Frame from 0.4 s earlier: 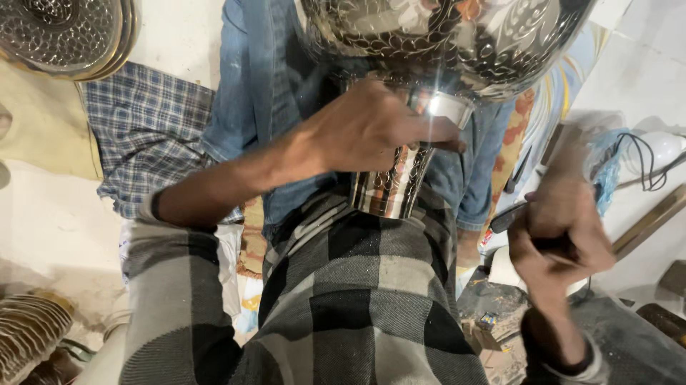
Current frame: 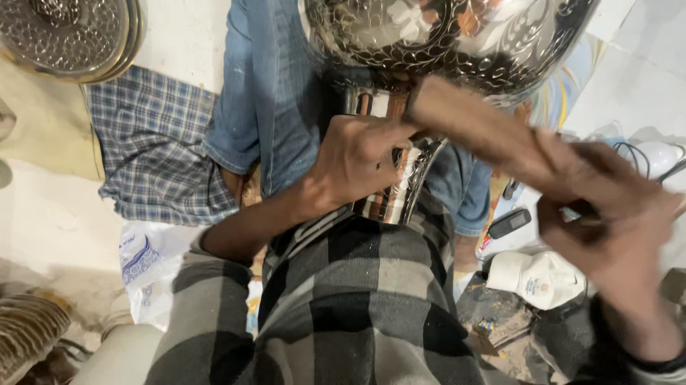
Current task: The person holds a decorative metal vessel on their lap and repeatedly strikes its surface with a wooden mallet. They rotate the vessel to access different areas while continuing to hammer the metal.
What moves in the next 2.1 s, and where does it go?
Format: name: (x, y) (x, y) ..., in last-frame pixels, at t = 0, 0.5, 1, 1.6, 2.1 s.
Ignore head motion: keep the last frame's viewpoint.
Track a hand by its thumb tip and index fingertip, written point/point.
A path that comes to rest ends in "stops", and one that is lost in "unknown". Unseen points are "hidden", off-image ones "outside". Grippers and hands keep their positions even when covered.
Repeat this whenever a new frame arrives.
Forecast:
wooden mallet: (509, 144) (534, 116) (562, 166) (524, 245) (506, 259)
small engraving chisel: (405, 143) (441, 138) (450, 155) (445, 178) (437, 189)
left hand: (396, 142)/(427, 117) (405, 144)/(437, 132) (409, 131)/(458, 144) (422, 134)/(461, 170) (421, 159)/(453, 178)
right hand: (548, 197)/(561, 129) (493, 187)/(521, 138) (503, 211)/(543, 176) (477, 233)/(499, 236) (467, 242)/(476, 242)

